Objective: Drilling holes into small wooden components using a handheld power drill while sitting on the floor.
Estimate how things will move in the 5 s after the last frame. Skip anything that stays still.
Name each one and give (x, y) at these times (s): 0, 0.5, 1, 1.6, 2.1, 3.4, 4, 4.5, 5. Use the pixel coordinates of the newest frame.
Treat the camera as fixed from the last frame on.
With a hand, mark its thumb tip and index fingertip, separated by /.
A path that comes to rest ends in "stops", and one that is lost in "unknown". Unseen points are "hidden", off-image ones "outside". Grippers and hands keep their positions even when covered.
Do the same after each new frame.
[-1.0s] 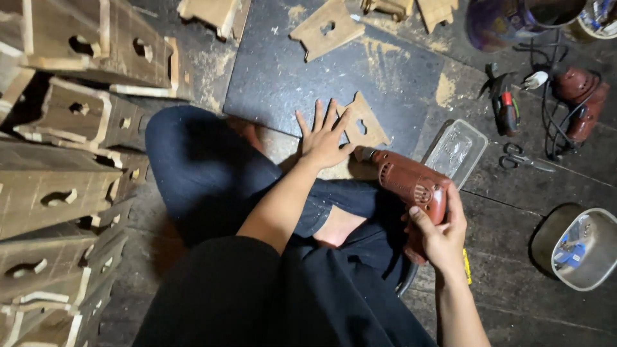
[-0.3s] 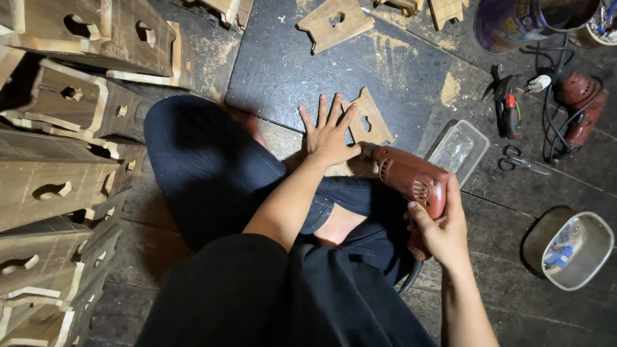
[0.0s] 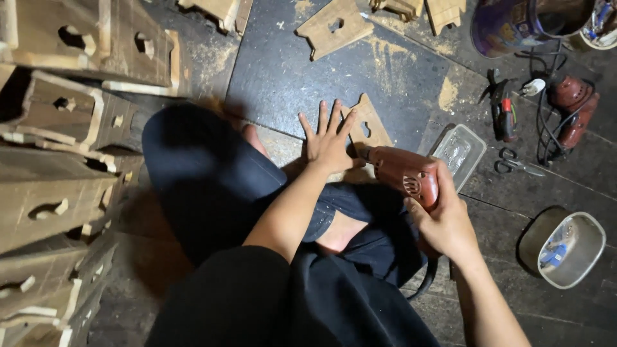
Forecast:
red power drill: (405, 175) (413, 174) (404, 135) (396, 130) (386, 124) (398, 155) (406, 153) (487, 197) (434, 187)
flat wooden panel with keyhole cutout: (365, 127) (365, 128) (360, 122) (357, 120) (358, 122) (360, 120) (359, 120) (354, 110) (362, 115)
left hand: (353, 160)/(355, 111) (359, 160)/(354, 108) (342, 120)/(339, 102) (345, 119)/(340, 102) (347, 132)/(339, 100) (346, 137)/(341, 100) (352, 146)/(342, 99) (356, 136)/(347, 101) (357, 143)/(355, 103)
right hand: (405, 203)/(429, 157) (420, 201)/(448, 159) (404, 156)/(433, 116) (389, 150)/(426, 108) (393, 146)/(418, 97) (396, 178)/(425, 136) (412, 179)/(437, 138) (482, 222)/(525, 199) (434, 215)/(470, 187)

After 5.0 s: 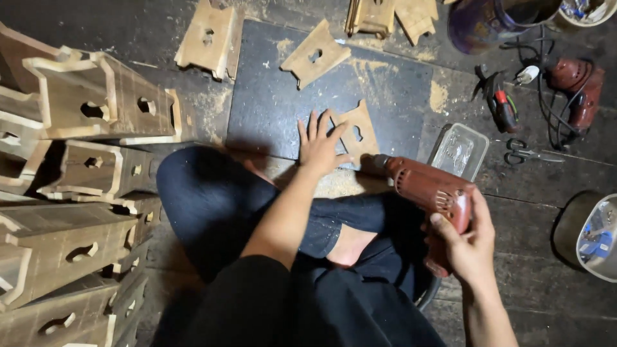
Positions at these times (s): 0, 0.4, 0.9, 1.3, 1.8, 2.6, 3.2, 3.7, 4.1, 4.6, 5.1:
red power drill: (432, 192) (416, 185) (410, 182) (400, 168) (421, 158) (397, 133) (383, 133) (369, 125) (390, 131) (404, 159) (402, 157)
left hand: (355, 159)/(348, 123) (357, 160)/(347, 129) (356, 159)/(347, 129) (357, 164)/(347, 126) (359, 162)/(348, 128) (336, 128)/(333, 121) (338, 136)/(336, 123) (350, 144)/(334, 121) (351, 145)/(337, 118) stops
right hand: (436, 219)/(468, 187) (419, 207)/(445, 175) (410, 204)/(434, 168) (400, 190)/(418, 146) (430, 183)/(447, 142) (402, 152)/(420, 119) (388, 151)/(399, 122) (375, 149)/(380, 106) (394, 155)/(410, 110) (409, 179)/(428, 144) (408, 178)/(424, 141)

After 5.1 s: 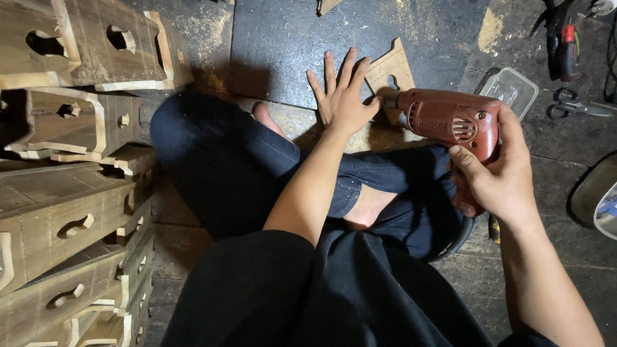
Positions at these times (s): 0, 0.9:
red power drill: (452, 120) (471, 128)
left hand: (379, 100)/(368, 59) (379, 117)/(365, 64)
right hand: (456, 148)/(486, 101) (480, 160)/(518, 109)

